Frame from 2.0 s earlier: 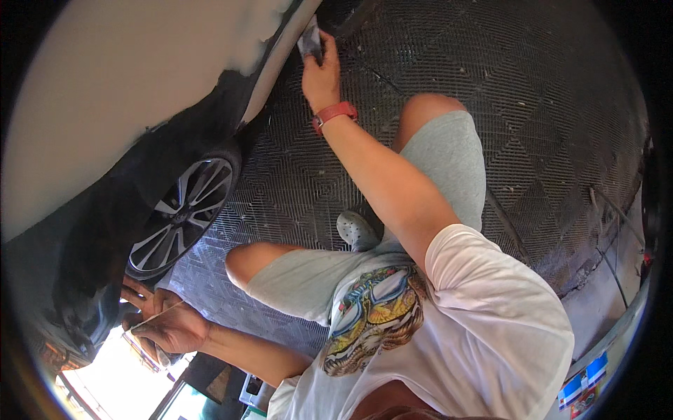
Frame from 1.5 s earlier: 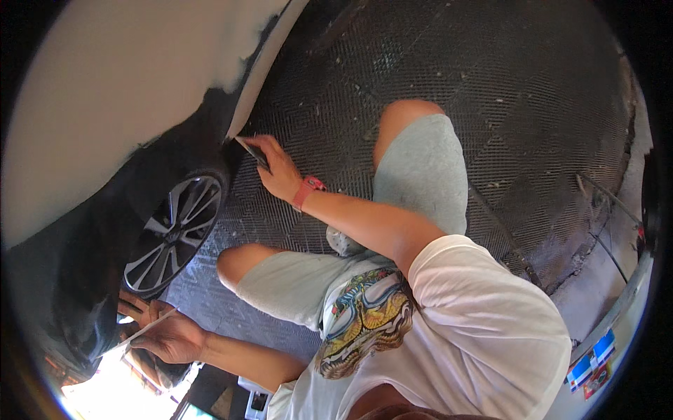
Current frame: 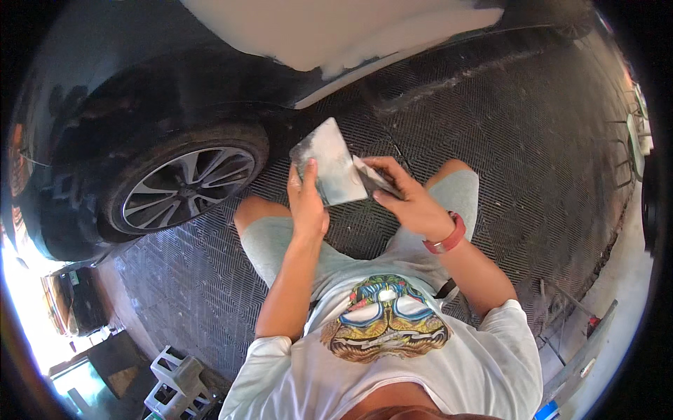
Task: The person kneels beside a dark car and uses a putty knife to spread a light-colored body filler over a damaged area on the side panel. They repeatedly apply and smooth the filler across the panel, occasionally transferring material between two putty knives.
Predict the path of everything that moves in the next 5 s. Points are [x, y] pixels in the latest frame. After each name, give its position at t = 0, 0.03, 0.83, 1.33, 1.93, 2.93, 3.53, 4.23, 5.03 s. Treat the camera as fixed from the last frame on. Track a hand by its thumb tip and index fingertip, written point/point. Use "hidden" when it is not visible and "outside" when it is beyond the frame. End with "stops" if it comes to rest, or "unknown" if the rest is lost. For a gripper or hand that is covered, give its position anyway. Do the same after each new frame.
wide metal putty knife: [329, 163] [322, 160] [315, 172] [322, 173] [128, 137] [146, 233] [149, 247] [150, 254] [156, 245]
wide metal putty knife: [375, 178] [378, 175] [376, 180] [395, 160] [421, 169] [430, 74] [432, 70] [422, 80] [434, 74]
left hand: [314, 159]/[316, 149] [308, 158]/[309, 147] [303, 174]/[295, 159] [306, 166]/[300, 150] [121, 157]/[126, 131] [145, 234]/[146, 201] [147, 243]/[138, 210] [149, 247]/[140, 207] [149, 244]/[145, 206]
right hand: [381, 188]/[371, 157] [385, 184]/[376, 155] [367, 207]/[347, 192] [391, 184]/[372, 163] [427, 186]/[415, 153] [426, 83]/[436, 66] [425, 79]/[435, 63] [417, 84]/[427, 67] [440, 69]/[446, 58]

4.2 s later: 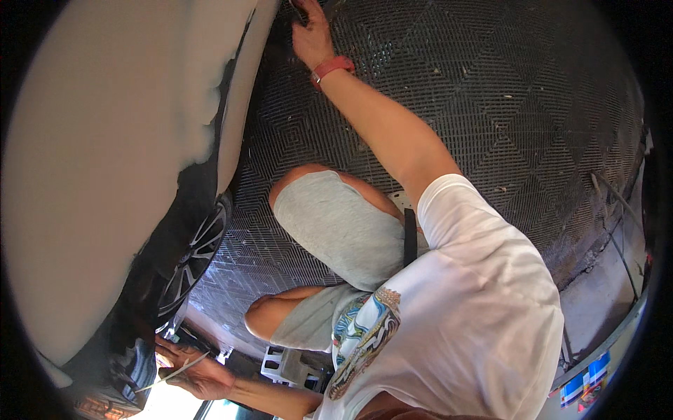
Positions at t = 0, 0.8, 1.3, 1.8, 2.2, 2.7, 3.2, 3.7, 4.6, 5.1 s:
wide metal putty knife: [173, 373] [171, 369] [174, 370] [183, 370] [181, 373] [180, 372] [157, 349] [155, 346] [154, 343] [169, 356]
wide metal putty knife: [299, 12] outside [292, 11] [276, 46] [270, 74] [255, 123] [247, 169] [297, 17] [289, 111] [297, 54]
left hand: [168, 376]/[152, 346] [167, 374]/[152, 350] [171, 375]/[151, 348] [171, 376]/[157, 361] [171, 375]/[155, 362] [171, 378]/[158, 365] [152, 354]/[140, 334] [150, 352]/[137, 326] [148, 350]/[136, 326] [165, 366]/[147, 343]
right hand: [298, 20]/outside outside [296, 26]/outside [280, 59]/[271, 30] [273, 88]/[264, 58] [256, 141]/[248, 112] [264, 177]/[243, 162] [300, 7]/outside [296, 118]/[295, 96] outside

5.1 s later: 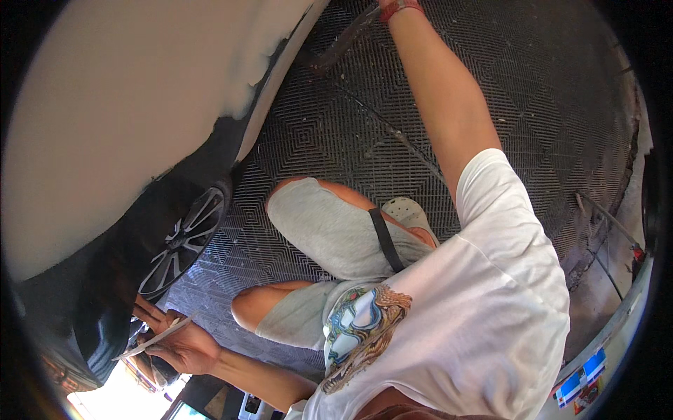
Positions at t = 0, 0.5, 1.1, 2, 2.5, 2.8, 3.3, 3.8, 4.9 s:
wide metal putty knife: [154, 339] [152, 338] [157, 334] [157, 337] [143, 325] [138, 291] [249, 228] [275, 225] [234, 198]
wide metal putty knife: [329, 58] [347, 11] [324, 43] [288, 101] [386, 110] [464, 125] [337, 188] [292, 190] [326, 241]
left hand: [147, 350]/[129, 321] [147, 346]/[138, 334] [147, 348]/[128, 322] [150, 349]/[141, 338] [140, 337]/[125, 307] [130, 314]/[120, 277] [223, 248]/[225, 219] [245, 233]/[245, 206] [211, 214]/[205, 192]
right hand: outside outside outside [290, 94]/[284, 92] [395, 104]/[388, 95] [477, 132]/[470, 114] [378, 203]/[364, 159] [324, 214]/[283, 195] [327, 241]/[301, 205]

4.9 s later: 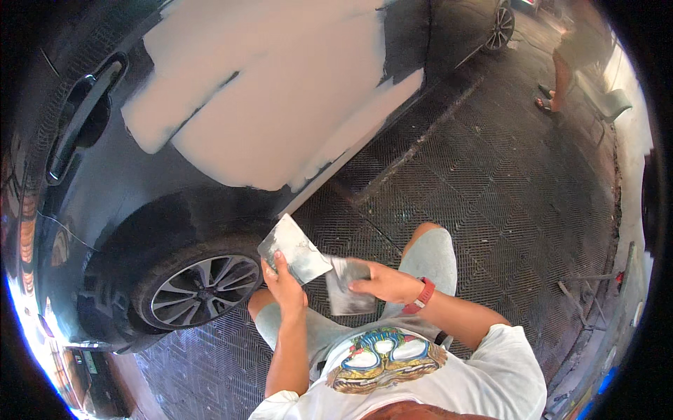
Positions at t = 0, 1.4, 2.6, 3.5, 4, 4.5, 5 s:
wide metal putty knife: [294, 250] [315, 260] [290, 264] [313, 296] [317, 296] stops
wide metal putty knife: [350, 286] [344, 253] [328, 221] [217, 118] [221, 111] [216, 131] [214, 129]
left hand: [278, 253]/[274, 242] [295, 257]/[296, 247] [273, 260]/[275, 252] [303, 292]/[310, 287] [305, 293]/[310, 286] stops
right hand: [352, 283]/[339, 261] [351, 270]/[330, 244] [347, 237]/[315, 224] [232, 137]/[192, 120] [239, 124]/[201, 115] [225, 145]/[195, 136] [234, 142]/[192, 134]

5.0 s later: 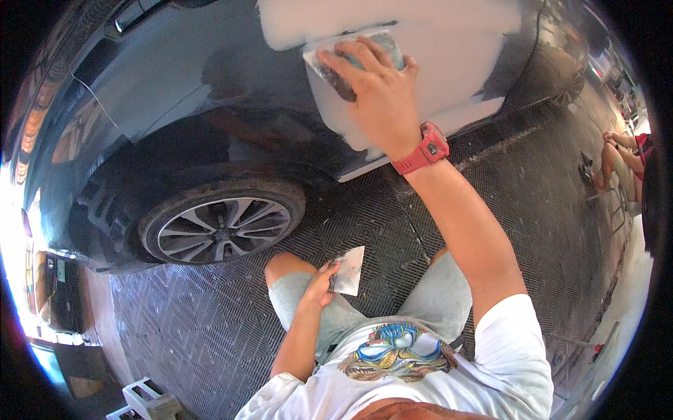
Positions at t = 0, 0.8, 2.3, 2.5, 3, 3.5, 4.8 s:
wide metal putty knife: [352, 62] [366, 32] [409, 36] [404, 54] [404, 48] [422, 45] [396, 44]
right hand: [366, 84]/[326, 55] [388, 55]/[363, 20] [405, 60]/[392, 27] [404, 73]/[386, 43] [406, 67]/[388, 38] [422, 65]/[405, 33] [402, 64]/[377, 33]

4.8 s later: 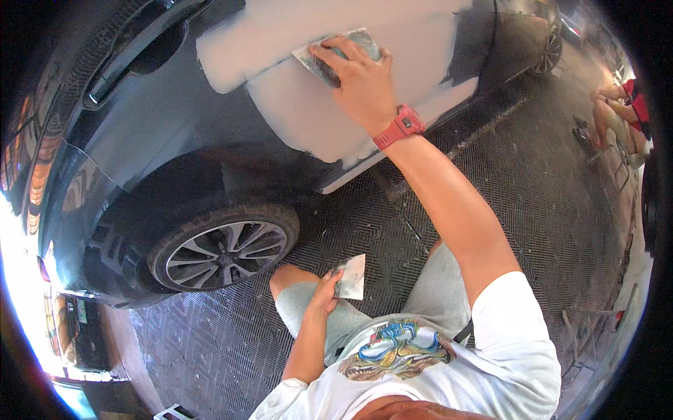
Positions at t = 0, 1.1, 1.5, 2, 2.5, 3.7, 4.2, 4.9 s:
wide metal putty knife: [350, 277] [344, 237] [352, 220] [575, 238] hidden hidden hidden hidden
wide metal putty knife: [336, 57] [368, 258] [426, 215] [613, 139] [624, 266] hidden hidden hidden
left hand: [342, 271]/[345, 267] [333, 238]/[333, 232] [333, 213]/[333, 208] outside/[447, 83] unknown
right hand: [348, 75]/[316, 52] [383, 273]/[360, 259] [433, 240]/[406, 207] unknown

